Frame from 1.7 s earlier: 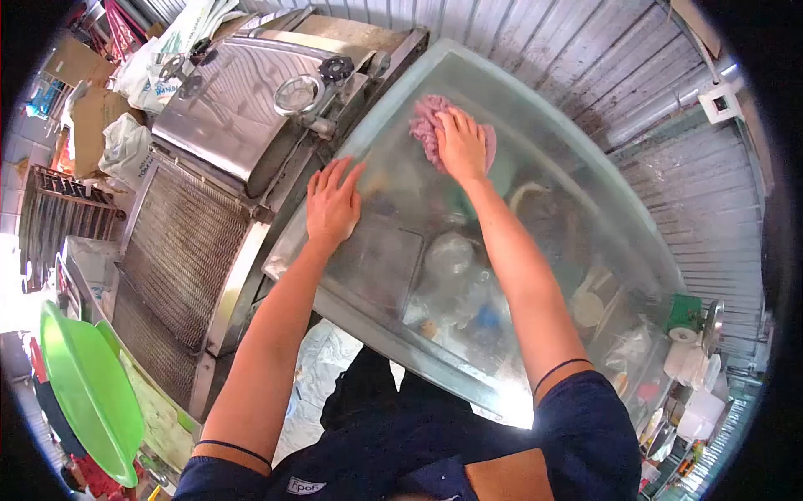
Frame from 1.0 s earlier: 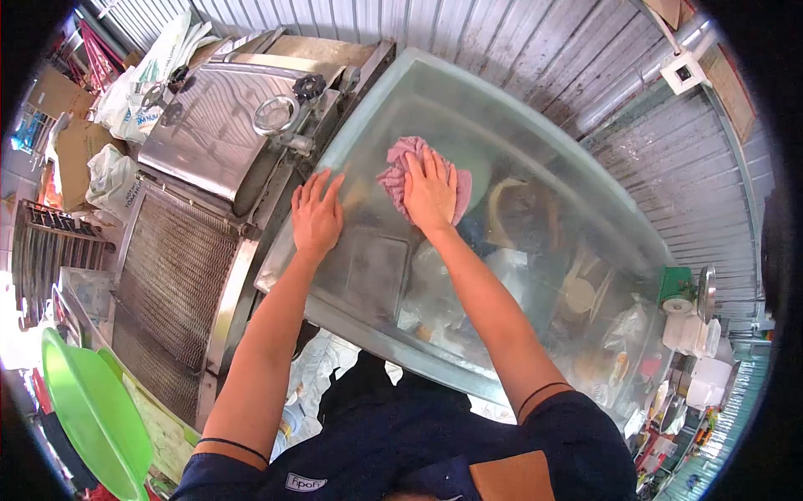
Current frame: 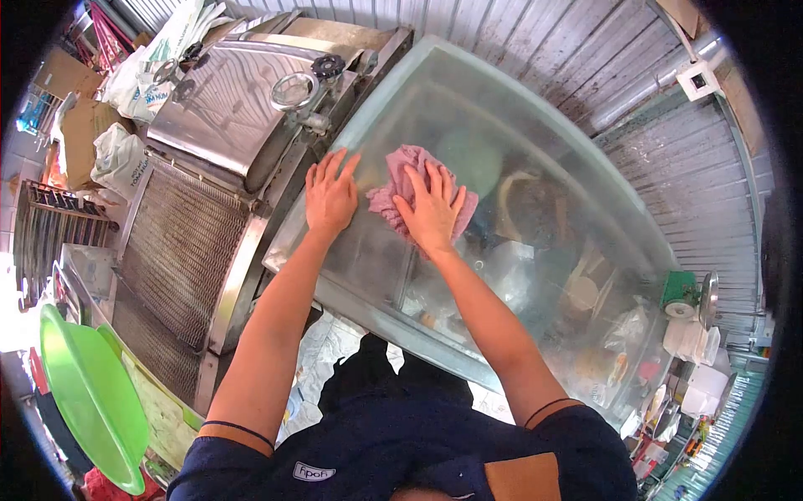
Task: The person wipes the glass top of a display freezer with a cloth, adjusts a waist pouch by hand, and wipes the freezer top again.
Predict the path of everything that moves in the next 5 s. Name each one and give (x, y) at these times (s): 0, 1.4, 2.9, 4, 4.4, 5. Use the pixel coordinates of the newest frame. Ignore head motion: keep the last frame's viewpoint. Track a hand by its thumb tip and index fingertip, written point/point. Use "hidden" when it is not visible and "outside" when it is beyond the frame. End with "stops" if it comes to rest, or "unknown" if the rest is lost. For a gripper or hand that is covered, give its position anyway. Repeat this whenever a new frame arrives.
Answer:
pink cloth: (420, 193) (502, 204) (488, 201) (471, 169) (490, 187) (511, 128)
left hand: (347, 181)/(354, 156) (347, 179)/(355, 155) (377, 178)/(361, 152) (379, 178)/(363, 152) (396, 181)/(399, 153) (410, 168)/(406, 142)
right hand: (393, 200)/(406, 168) (490, 201)/(501, 174) (469, 200)/(477, 172) (454, 166)/(460, 139) (472, 186)/(486, 157) (498, 119)/(509, 102)

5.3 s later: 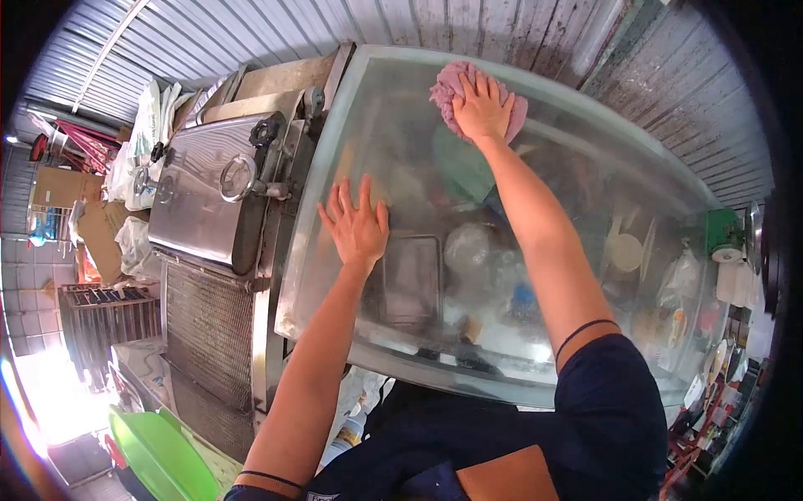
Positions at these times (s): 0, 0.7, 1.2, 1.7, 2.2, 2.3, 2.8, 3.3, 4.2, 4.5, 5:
pink cloth: (477, 104) (477, 227) (501, 181) (495, 227) (453, 184) (449, 197) (516, 192) (549, 230) (568, 197) (564, 237) (569, 235)
right hand: (458, 98)/(464, 76) (458, 233)/(458, 197) (481, 177)/(488, 146) (473, 226)/(481, 193) (429, 181)/(441, 151) (425, 198)/(434, 165) (496, 190)/(503, 159) (534, 225)/(548, 197) (549, 187)/(567, 165) (544, 241)/(560, 208) (546, 236)/(570, 200)

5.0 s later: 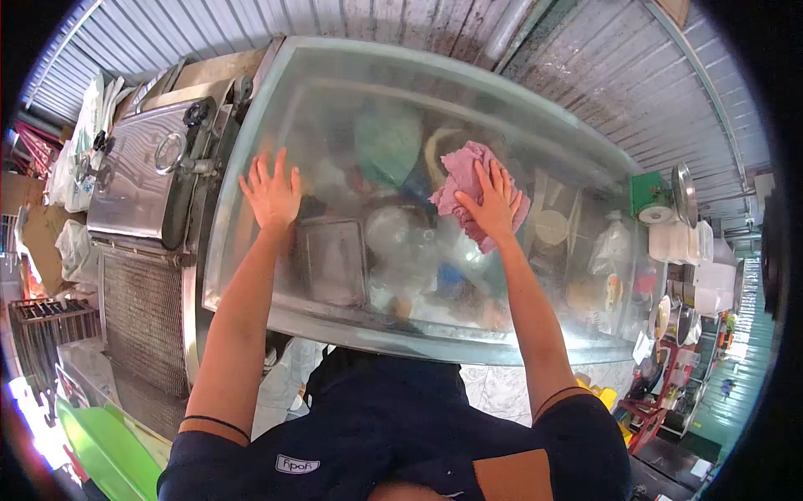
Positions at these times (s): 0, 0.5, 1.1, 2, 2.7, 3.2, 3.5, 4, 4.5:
pink cloth: (478, 194) (478, 188) (478, 186) (478, 182) (448, 217) (413, 208) (402, 190) (394, 191) (386, 188)
left hand: (293, 171)/(280, 149) (293, 171)/(281, 150) (320, 170)/(293, 148) (332, 192)/(301, 153) unknown
right hand: (455, 196)/(477, 162) (455, 182)/(481, 155) (458, 181)/(479, 158) (464, 183)/(471, 163) (433, 221)/(433, 201) (394, 213)/(393, 193) (383, 197)/(383, 176) (373, 199)/(372, 177) (363, 198)/(361, 176)

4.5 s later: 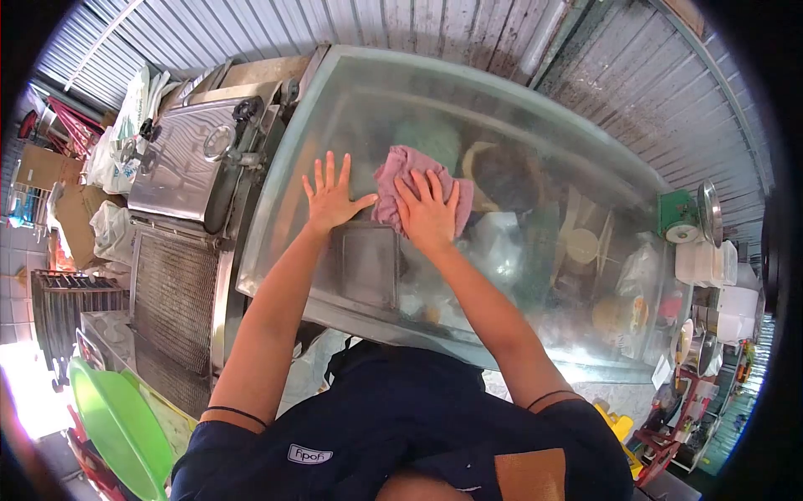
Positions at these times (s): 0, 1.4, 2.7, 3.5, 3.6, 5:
pink cloth: (422, 192) (428, 221) (420, 202) (405, 210) (421, 190) (369, 188)
left hand: (376, 201)/(345, 155) (366, 186)/(346, 156) (451, 227)/(439, 185) (417, 225)/(420, 203) (437, 208)/(440, 186) (390, 204)/(376, 170)
right hand: (400, 200)/(398, 179) (410, 235)/(416, 206) (464, 220)/(467, 199) (462, 220)/(467, 198) (463, 220)/(470, 197) (459, 217)/(475, 197)

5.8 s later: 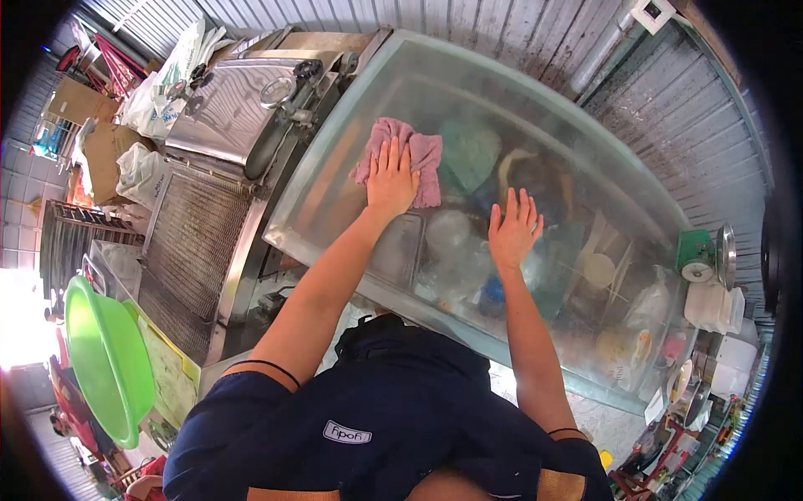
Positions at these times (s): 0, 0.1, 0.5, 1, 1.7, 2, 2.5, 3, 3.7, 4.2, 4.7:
pink cloth: (398, 162) (395, 167) (373, 188) (367, 205) (404, 189) (400, 192) (376, 191) (360, 167) (362, 169) (356, 141) (346, 149)
left hand: (416, 174)/(404, 145) (410, 178)/(400, 150) (383, 198)/(379, 172) (382, 217)/(377, 190) (422, 204)/(420, 175) (409, 203)/(408, 178) (381, 205)/(383, 182) (365, 179)/(365, 156) (387, 190)/(375, 173) (375, 148)/(362, 120) (358, 159)/(350, 129)
right hand: (497, 207)/(513, 190) (497, 207)/(514, 191) (497, 207)/(513, 191) (497, 206)/(514, 190) (497, 206)/(513, 191) (498, 207)/(514, 191) (465, 200)/(472, 179) (443, 194)/(453, 172) unknown

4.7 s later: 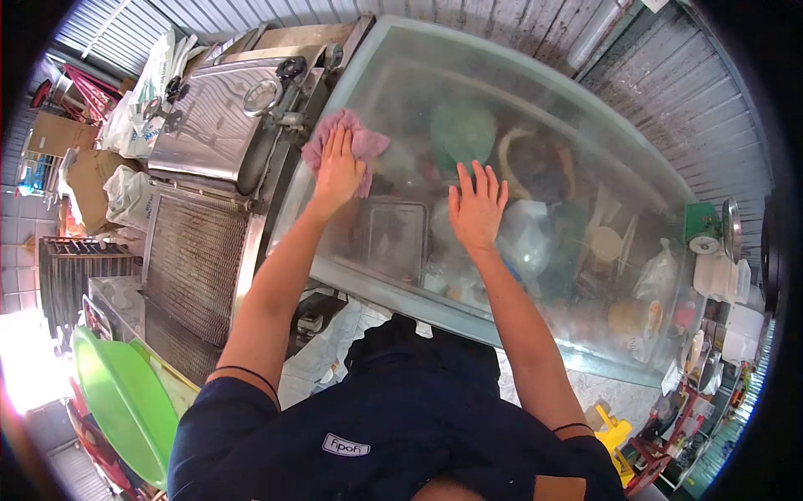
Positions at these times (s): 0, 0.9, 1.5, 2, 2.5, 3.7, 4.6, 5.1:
pink cloth: (344, 150) (362, 196) (348, 195) (341, 167) (340, 141) hidden (309, 224) (293, 238)
left hand: (358, 159)/(345, 128) (383, 212)/(372, 179) (371, 209)/(351, 176) (367, 171)/(341, 142) (365, 141)/(335, 115) unknown

